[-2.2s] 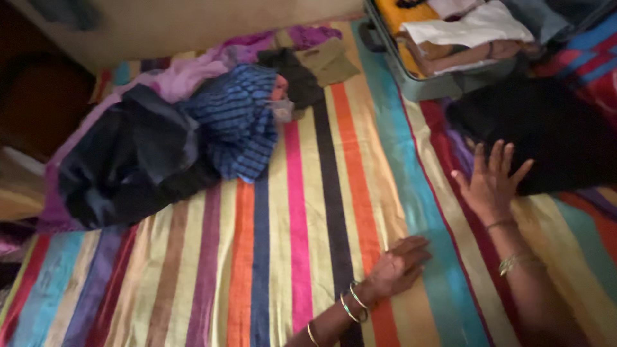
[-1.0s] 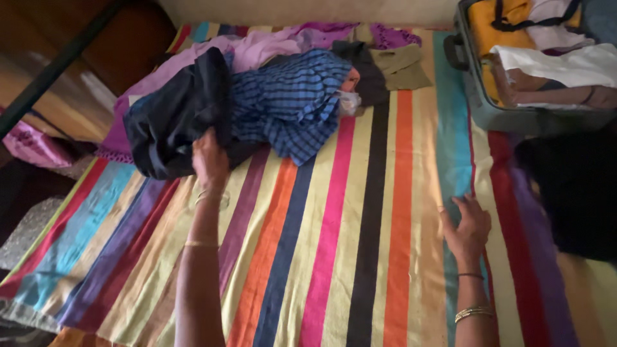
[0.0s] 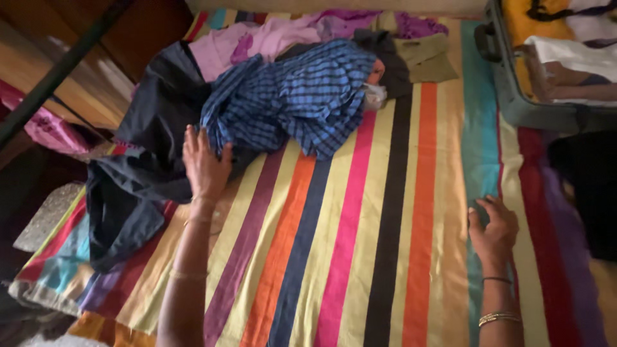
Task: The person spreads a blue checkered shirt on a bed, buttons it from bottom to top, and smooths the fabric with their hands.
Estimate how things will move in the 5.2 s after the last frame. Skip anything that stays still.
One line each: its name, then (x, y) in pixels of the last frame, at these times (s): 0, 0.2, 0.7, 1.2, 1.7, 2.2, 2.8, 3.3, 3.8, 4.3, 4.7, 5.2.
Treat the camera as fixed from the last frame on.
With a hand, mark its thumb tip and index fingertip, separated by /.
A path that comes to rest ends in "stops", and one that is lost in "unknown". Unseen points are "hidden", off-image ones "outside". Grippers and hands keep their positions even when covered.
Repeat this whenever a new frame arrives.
blue checkered shirt: (294, 99) (294, 95) (399, 230) (422, 251) (426, 246) outside (453, 258) (454, 257) (412, 250) (395, 269) (410, 285) (453, 311)
dark grey trousers: (149, 164) (149, 164) (149, 164) (199, 207) (179, 198) (170, 210) stops
left hand: (227, 146)/(201, 128) (236, 124)/(212, 113) (433, 334)/(447, 330) (357, 277)/(356, 236) (222, 210)/(224, 211) (241, 230)/(223, 212) (328, 240)/(328, 230) (358, 241)/(346, 210) (389, 270)/(393, 231) (274, 299)/(292, 269) (182, 295)/(187, 271) (325, 310)/(330, 286)
right hand: (471, 209)/(480, 203) (474, 209)/(482, 202) (473, 198)/(481, 191) (471, 225)/(487, 177) (504, 211)/(520, 201) outside (467, 288)/(460, 263) (538, 312)/(568, 322) outside (483, 311)/(515, 287) (588, 324)/(602, 317) (559, 329)/(578, 307)

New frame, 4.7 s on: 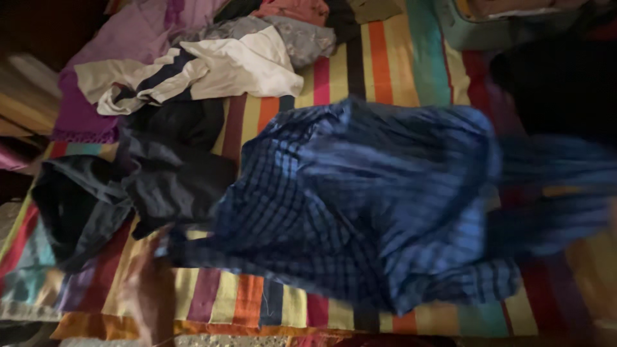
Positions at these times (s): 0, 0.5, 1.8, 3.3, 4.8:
blue checkered shirt: (371, 198) (405, 204) (450, 213) (460, 224) (343, 210)
left hand: (162, 253)/(163, 231) (299, 234)/(300, 213) (394, 219)/(392, 182) (421, 202)/(416, 188) (199, 181)/(193, 171)
right hand: (523, 203)/(534, 195) (494, 203)/(507, 182) (451, 209)/(454, 192) (511, 223)/(522, 189) (422, 247)/(413, 217)

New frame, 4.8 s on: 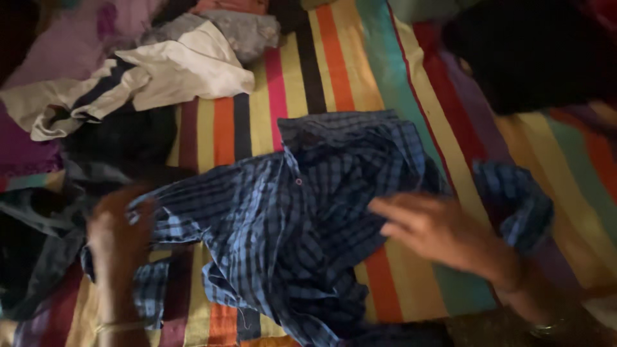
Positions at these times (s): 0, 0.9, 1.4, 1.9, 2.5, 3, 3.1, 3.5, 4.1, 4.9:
blue checkered shirt: (308, 207) (324, 170) (324, 170) (326, 188) (334, 89) (329, 111) (332, 113) (337, 124) (362, 198) (354, 174)
white and navy garment: (140, 79) (132, 74) (141, 69) (105, 67) stops
grey floral garment: (241, 31) outside (210, 3) (188, 5) stops
coral pink garment: (231, 6) outside outside outside stops
left hand: (148, 202)/(140, 192) (230, 57)/(216, 33) (236, 61)/(217, 37) (263, 176)/(251, 151) (208, 40)/(193, 9) (303, 228)/(291, 249) (324, 264)/(310, 279) (268, 215)/(278, 205) (194, 229)/(190, 217) (218, 127)/(194, 122)
right hand: (385, 234)/(374, 205) (383, 141)/(388, 123) (383, 139)/(388, 124) (385, 137)/(402, 109) outside (415, 116)/(426, 122) (399, 136)/(407, 136) (418, 121)/(420, 128) (528, 166)/(527, 137) (521, 91)/(517, 89)

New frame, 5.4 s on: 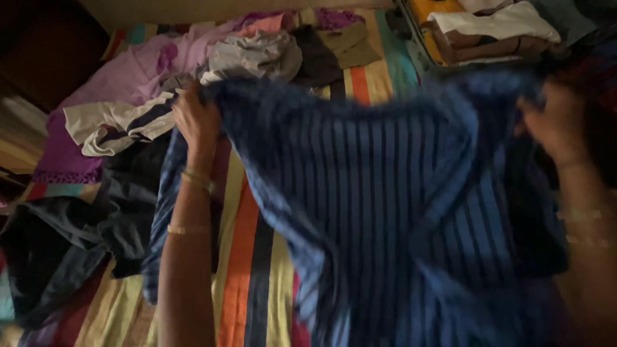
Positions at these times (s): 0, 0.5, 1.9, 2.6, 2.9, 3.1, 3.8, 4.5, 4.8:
blue checkered shirt: (376, 202) (368, 170) (375, 181) (367, 197) (363, 196) (368, 198) (371, 194) (380, 193) (372, 195)
left hand: (208, 96)/(197, 83) (295, 219)/(290, 188) (319, 253)/(329, 221) (250, 289)/(256, 261) (261, 290)/(271, 286) (234, 282)/(236, 265) (271, 285)/(294, 274) (290, 295)/(299, 273) (302, 298)/(325, 274)
right hand: (524, 101)/(531, 97) (465, 183)/(462, 168) (366, 286)/(363, 279) (381, 328)/(379, 324) (418, 287)/(416, 279) (457, 278)/(466, 246) (569, 245)/(568, 242) (433, 288)/(427, 273) (499, 297)/(506, 272)

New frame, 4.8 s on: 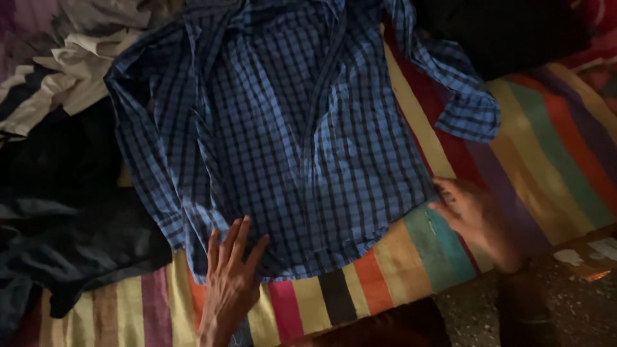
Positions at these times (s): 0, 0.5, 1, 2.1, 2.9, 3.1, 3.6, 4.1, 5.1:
blue checkered shirt: (289, 140) (292, 149) (300, 151) (298, 151) (291, 128) (290, 132) (292, 138) (288, 142) (301, 151)
left hand: (247, 267)/(263, 237) (286, 255)/(293, 228) (305, 305)/(298, 261) (225, 308)/(209, 278) (319, 247)/(318, 241) (323, 248)/(318, 245) (320, 265)/(317, 253) (306, 270)/(302, 272) (318, 290)/(322, 279)
right hand: (431, 202)/(434, 177) (450, 204)/(435, 175) (452, 215)/(449, 183) (279, 202)/(273, 183) (189, 97)/(180, 79) (197, 80)/(182, 64) (257, 44)/(246, 35) (250, 55)/(242, 33) (296, 207)/(295, 184)

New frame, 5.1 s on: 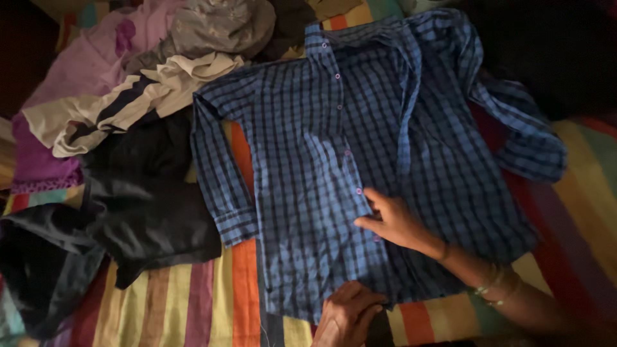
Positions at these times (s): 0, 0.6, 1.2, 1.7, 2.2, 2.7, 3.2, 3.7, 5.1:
blue checkered shirt: (371, 169) (371, 169) (383, 164) (385, 161) (388, 167) (384, 170) (378, 164) (382, 169) (380, 182)
left hand: (377, 309)/(382, 298) (333, 268)/(322, 229) (415, 333)/(423, 292) (406, 301)/(410, 271) (364, 210)/(392, 195) (378, 212)/(391, 207) (387, 212)/(393, 201) (393, 303)/(399, 286) (399, 248)/(393, 246)
right hand: (359, 222)/(358, 200) (374, 261)/(364, 230) (416, 255)/(434, 249) (459, 242)/(462, 235) (466, 275)/(463, 265) (423, 296)/(425, 288) (420, 300)/(428, 289) (410, 231)/(431, 233) (429, 256)/(439, 255)

